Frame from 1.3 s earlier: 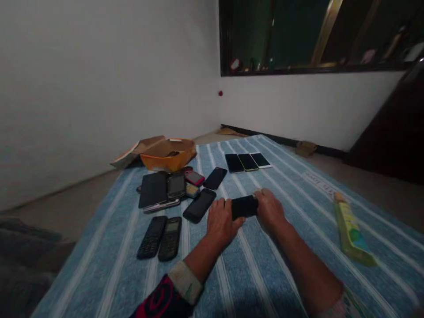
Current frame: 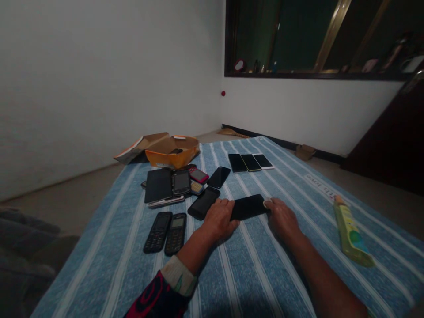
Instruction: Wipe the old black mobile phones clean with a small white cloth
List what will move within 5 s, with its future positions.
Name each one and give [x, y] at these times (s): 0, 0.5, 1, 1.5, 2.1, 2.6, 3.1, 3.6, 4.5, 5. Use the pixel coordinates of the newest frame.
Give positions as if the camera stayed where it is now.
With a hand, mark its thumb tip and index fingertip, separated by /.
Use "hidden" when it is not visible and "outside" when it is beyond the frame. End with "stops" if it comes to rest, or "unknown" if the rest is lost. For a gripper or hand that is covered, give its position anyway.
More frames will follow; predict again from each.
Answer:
small white cloth: [267, 202] [246, 213] [245, 213] [265, 205] [240, 214] [263, 205] [254, 207] [257, 195] [260, 185] [266, 191]
left hand: [238, 222]/[235, 208] [234, 222]/[235, 209] [234, 222]/[235, 209] [234, 222]/[236, 209] [234, 222]/[236, 209] [236, 223]/[235, 208] [237, 220]/[236, 206] [235, 219]/[234, 191] [234, 218]/[239, 193] [234, 220]/[237, 195]
right hand: [273, 209]/[263, 206] [248, 223]/[242, 224] [250, 220]/[243, 220] [269, 210]/[262, 212] [242, 225]/[235, 217] [266, 212]/[259, 212] [262, 214]/[250, 209] [265, 204]/[252, 195] [264, 190]/[255, 189] [269, 198]/[261, 198]

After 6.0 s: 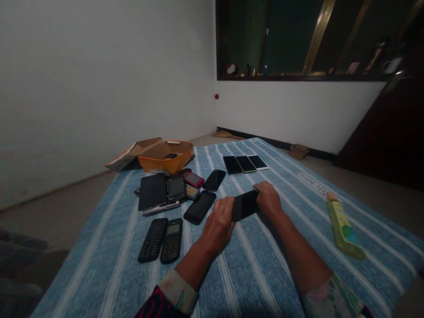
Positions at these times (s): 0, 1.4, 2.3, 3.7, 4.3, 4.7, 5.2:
small white cloth: [256, 187] [260, 187] [262, 192] [231, 210] [234, 211] [247, 201] [231, 211]
left hand: [231, 220]/[236, 197] [231, 218]/[237, 196] [231, 221]/[231, 197] [234, 221]/[229, 200] [235, 224]/[231, 202] [235, 225]/[231, 204] [235, 224]/[233, 206]
right hand: [261, 191]/[252, 190] [264, 193]/[254, 189] [266, 196]/[258, 197] [238, 220]/[227, 217] [242, 218]/[230, 216] [254, 211]/[242, 204] [237, 218]/[223, 216]

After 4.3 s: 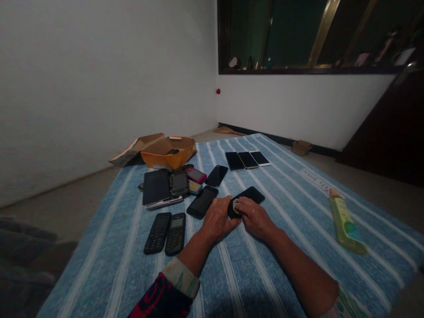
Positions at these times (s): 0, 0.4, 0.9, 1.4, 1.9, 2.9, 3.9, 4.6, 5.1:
small white cloth: [236, 206] [249, 196] [232, 206] [241, 198] [235, 196] [229, 207] [232, 203] [234, 204] [253, 197]
right hand: [244, 213]/[232, 211] [256, 206]/[243, 199] [239, 213]/[225, 211] [244, 203]/[235, 203] [238, 202]/[230, 202] [230, 221]/[223, 223] [233, 211]/[226, 210] [239, 212]/[231, 210] [259, 204]/[251, 205]

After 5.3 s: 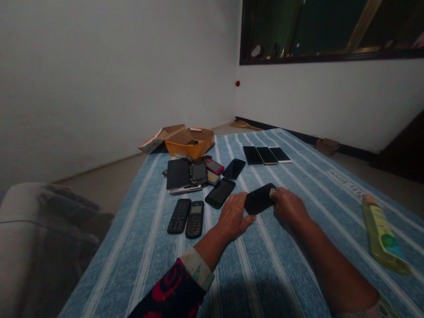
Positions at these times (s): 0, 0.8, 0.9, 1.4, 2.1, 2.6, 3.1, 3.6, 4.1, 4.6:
small white cloth: [273, 193] [269, 195] [260, 200] [264, 197] [258, 199] [252, 207] [267, 198] [261, 199] [248, 203] [247, 204]
right hand: [277, 200]/[270, 201] [275, 201]/[267, 202] [265, 208]/[257, 208] [270, 204]/[261, 204] [265, 207]/[257, 208] [258, 214]/[251, 218] [271, 205]/[264, 207] [266, 206]/[256, 207] [250, 210]/[240, 211] [249, 212]/[240, 214]

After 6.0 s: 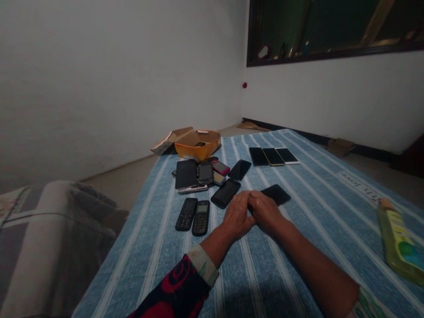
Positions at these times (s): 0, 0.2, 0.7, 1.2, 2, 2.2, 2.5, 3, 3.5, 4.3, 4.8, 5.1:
small white cloth: hidden hidden hidden hidden hidden [274, 187] hidden hidden hidden [251, 208] stops
right hand: [250, 203]/[244, 204] [249, 204]/[244, 205] [250, 203]/[245, 203] [272, 194]/[265, 195] [274, 191]/[267, 192] [279, 191]/[272, 191] [259, 200]/[251, 199] [273, 192]/[265, 192] [255, 201]/[246, 200] [254, 214]/[250, 219] [252, 210]/[248, 213] [253, 210]/[248, 214]

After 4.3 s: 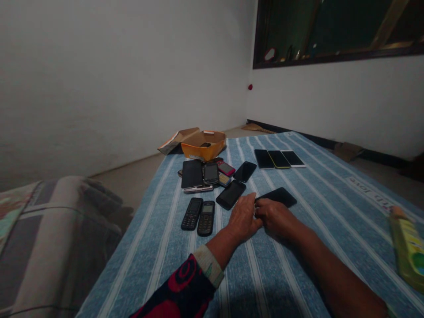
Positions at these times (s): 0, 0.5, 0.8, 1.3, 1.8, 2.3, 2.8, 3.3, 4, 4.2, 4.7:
right hand: [259, 216]/[254, 221] [257, 212]/[253, 215] [258, 212]/[253, 216] [258, 215]/[256, 220] [255, 209]/[249, 211] [256, 209]/[249, 210] [255, 210]/[250, 211] [257, 208]/[250, 209] [260, 203]/[254, 204] [268, 200]/[261, 202] [267, 200]/[262, 202]

